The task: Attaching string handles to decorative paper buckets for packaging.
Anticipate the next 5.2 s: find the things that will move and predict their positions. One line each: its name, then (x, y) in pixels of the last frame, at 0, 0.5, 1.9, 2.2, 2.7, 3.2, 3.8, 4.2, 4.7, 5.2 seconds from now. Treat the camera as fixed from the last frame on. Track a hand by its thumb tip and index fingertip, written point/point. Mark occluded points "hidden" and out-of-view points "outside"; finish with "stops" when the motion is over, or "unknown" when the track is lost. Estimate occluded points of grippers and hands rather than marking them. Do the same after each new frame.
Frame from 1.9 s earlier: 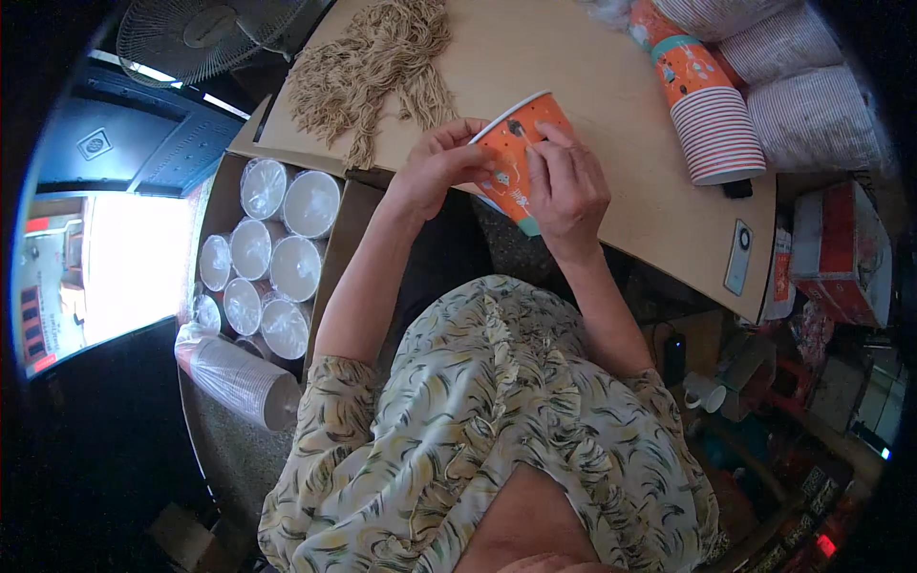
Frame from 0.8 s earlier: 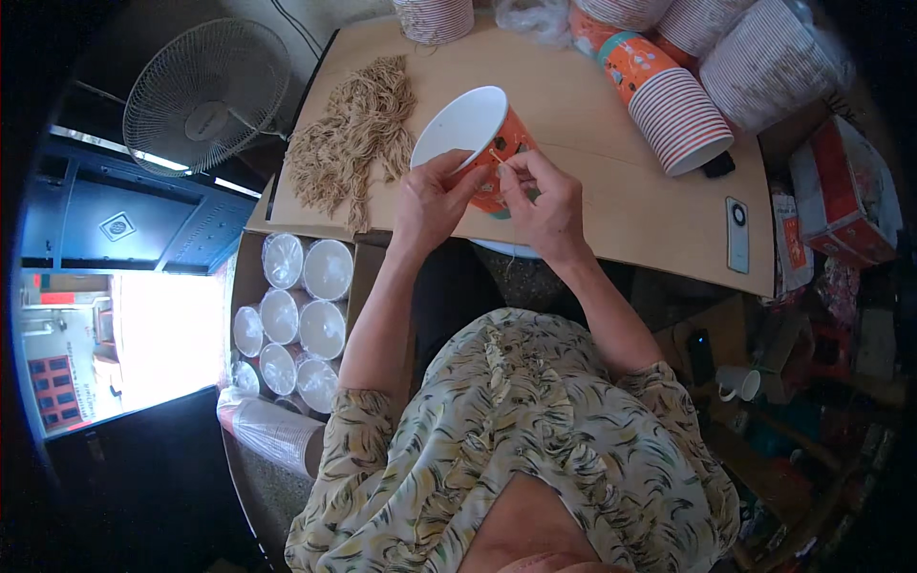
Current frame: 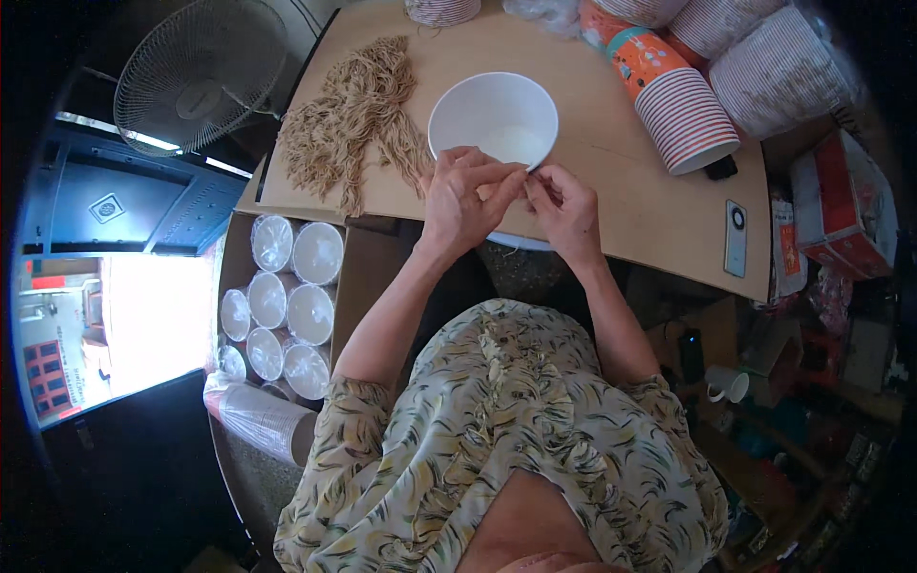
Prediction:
orange patterned paper bucket: (493, 129) (501, 131) (524, 142) stops
tan twine string: (527, 170) (567, 187) (575, 175) (580, 178) (580, 177) (580, 176) (582, 172) (572, 183) (575, 183) (581, 182)
left hand: (516, 180)/(514, 168) (521, 176)/(519, 166) (572, 164)/(575, 175) (574, 167)/(576, 178) (559, 162)/(576, 179) (564, 177)/(576, 188) (565, 174)/(571, 159) (561, 174)/(566, 173) (567, 184)/(568, 181) (571, 194)/(573, 185)
right hand: (525, 180)/(528, 181) (605, 204)/(606, 201) (592, 185)/(576, 149) (598, 182)/(586, 157) (600, 171)/(601, 161) (592, 164)/(590, 153) (587, 173)/(588, 166) (578, 182)/(581, 177) (578, 181)/(577, 189) (587, 178)/(581, 193)

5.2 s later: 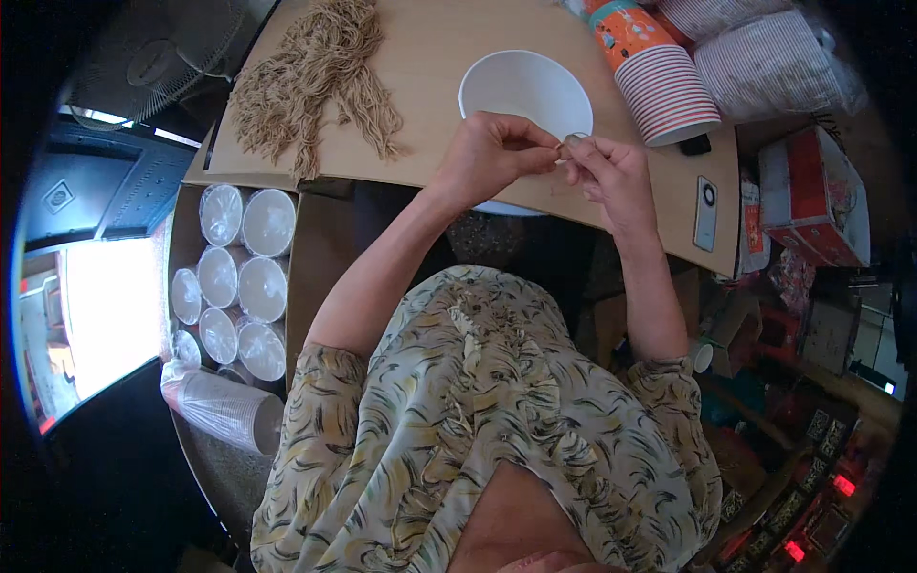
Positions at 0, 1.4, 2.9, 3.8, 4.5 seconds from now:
tan twine string: (565, 145) (558, 149) (553, 161) (564, 156) (578, 170)
left hand: (553, 157)/(554, 147) (545, 150)/(549, 150) (545, 156)/(545, 148) (537, 156)/(553, 132) (515, 164)/(520, 152)
right hand: (572, 141)/(562, 156) (562, 144)/(555, 160) (559, 151)/(551, 145) (575, 146)/(571, 149) (637, 194)/(631, 193)

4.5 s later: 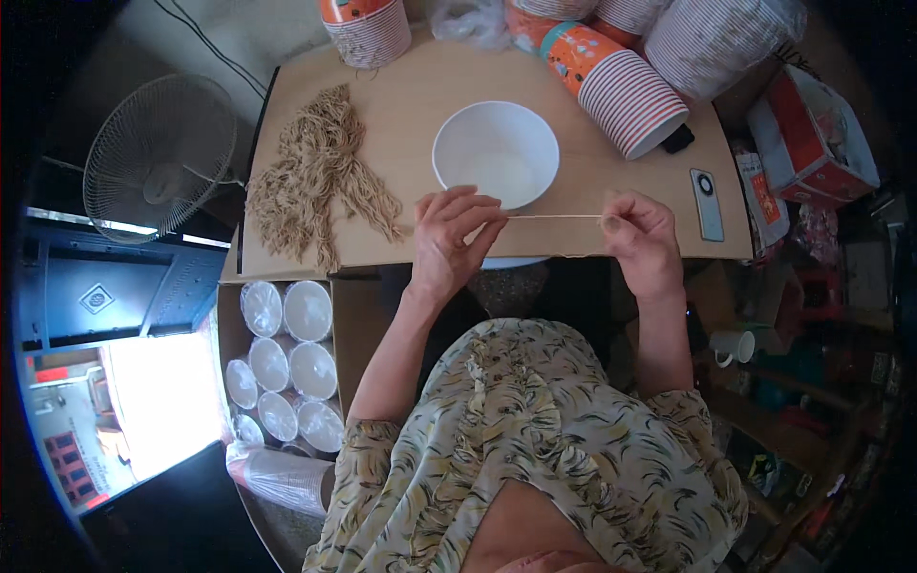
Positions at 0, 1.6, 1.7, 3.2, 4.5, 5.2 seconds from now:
orange patterned paper bucket: (496, 156) (496, 156) (496, 156) (446, 166) (435, 161) (445, 161)
tan twine string: (553, 216) (534, 195) (535, 195) (455, 113) (450, 165) (467, 183)
left hand: (500, 224)/(501, 212) (467, 243)/(474, 251) (468, 247)/(474, 255) (420, 189)/(425, 177) (430, 170)/(430, 159) (455, 185)/(455, 176)
right hand: (607, 223)/(603, 224) (579, 157)/(567, 146) (577, 158)/(566, 147) outside (459, 174)/(465, 174) (469, 192)/(476, 190)

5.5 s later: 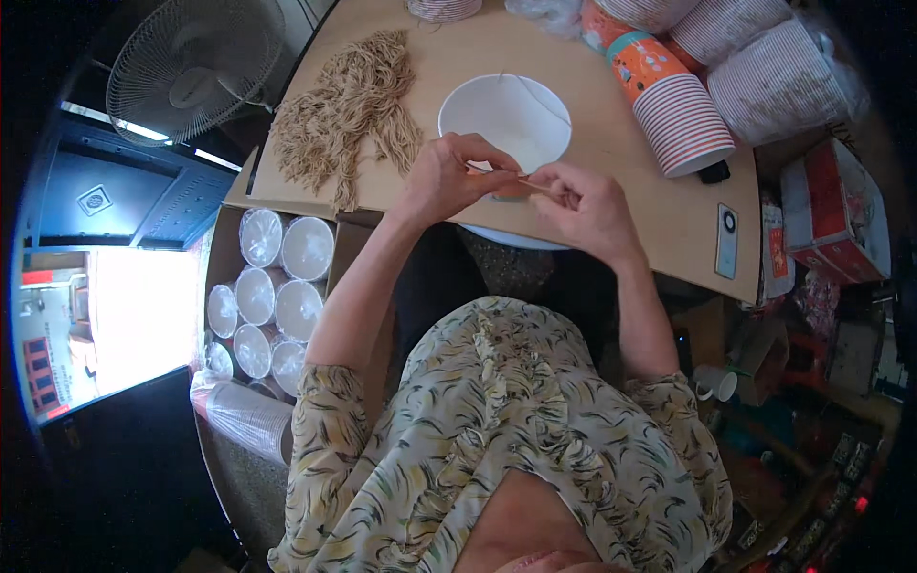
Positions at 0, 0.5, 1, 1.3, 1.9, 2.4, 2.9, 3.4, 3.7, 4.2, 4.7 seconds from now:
orange patterned paper bucket: (506, 129) (519, 146) stops
tan twine string: (527, 180) (532, 160) (516, 162) (531, 145) (542, 174) (540, 170) (541, 158) (537, 158) (534, 157) (526, 157) (523, 163)
left hand: (510, 174)/(511, 167) (503, 160)/(506, 163) (523, 160)/(533, 166) (519, 150)/(536, 157) (538, 167)/(543, 183) (525, 185)/(536, 186) (516, 165)/(522, 163) (514, 166)/(515, 163) (513, 170)/(515, 167) (515, 167)/(513, 155) (509, 166)/(505, 163)
right hand: (543, 196)/(540, 179) (561, 189)/(550, 171) (524, 134)/(511, 124) (564, 144)/(556, 129) (554, 181)/(558, 168) (565, 188)/(567, 180) (557, 161)/(552, 163) (553, 153)/(549, 153) (545, 152)/(537, 148) (531, 154)/(527, 156) (539, 141)/(528, 139)

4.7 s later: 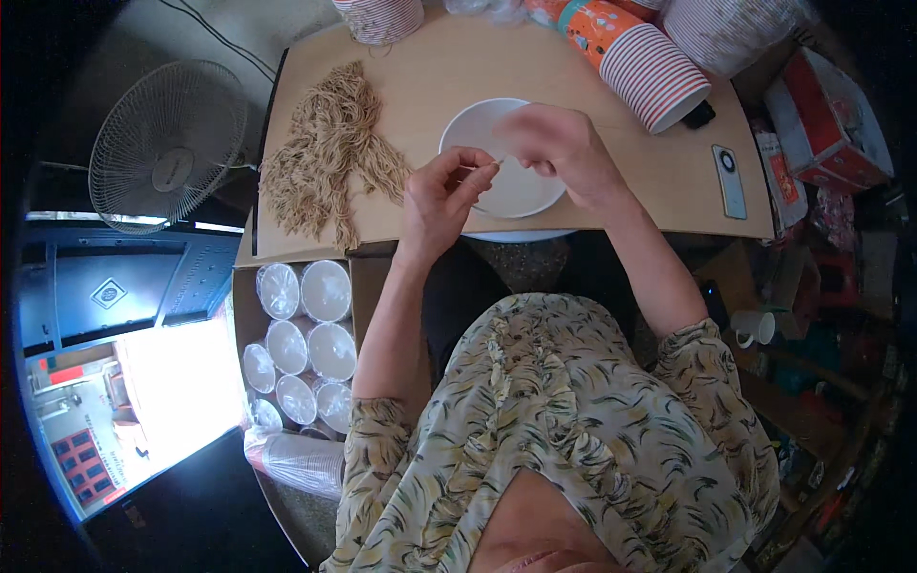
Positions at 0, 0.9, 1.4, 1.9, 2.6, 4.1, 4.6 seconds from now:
tan twine string: (503, 160) (507, 168) (508, 167) (511, 170) (510, 169) (510, 179) (509, 176)
left hand: (490, 168)/(486, 165) (495, 167)/(496, 163) (498, 170)/(499, 165) (505, 179)/(504, 170) (504, 174)/(503, 168) (504, 186)/(499, 179) (501, 185)/(500, 165)
right hand: (512, 135)/(501, 136) (513, 177)/(517, 167) (516, 173)/(518, 168) (520, 169)/(518, 171) stops

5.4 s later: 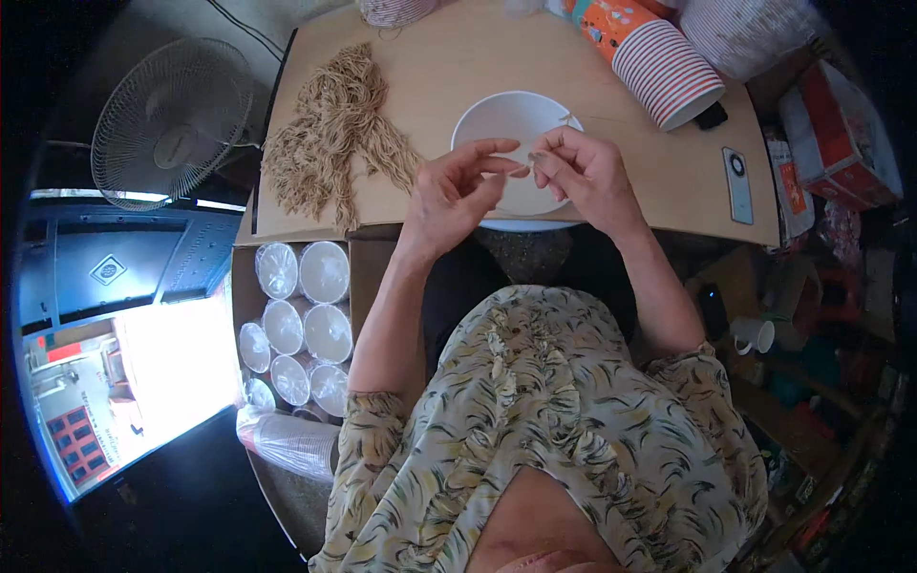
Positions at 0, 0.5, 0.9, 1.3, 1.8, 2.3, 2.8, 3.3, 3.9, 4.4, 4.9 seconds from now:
orange patterned paper bucket: (516, 148) (518, 178) (533, 166) (511, 136) (476, 110) outside outside outside outside outside hidden
tan twine string: (533, 158) (532, 176) (546, 149) (471, 229) (506, 132) (308, 17) hidden hidden hidden hidden hidden
left hand: (501, 181)/(509, 150) (489, 187)/(490, 180) (482, 183)/(476, 165) (465, 157)/(457, 134) (445, 138)/(434, 114) (485, 170)/(485, 157) (486, 169)/(484, 159) (489, 180)/(486, 161) (476, 160)/(477, 151) (685, 94)/(691, 80) (689, 108)/(692, 85)
right hand: (537, 159)/(536, 161) (586, 166)/(585, 166) (662, 120)/(652, 125) (521, 246)/(512, 173) (511, 54)/(494, 51) outside outside outside (543, 144)/(536, 134) (694, 91)/(683, 84) (708, 129)/(700, 128)

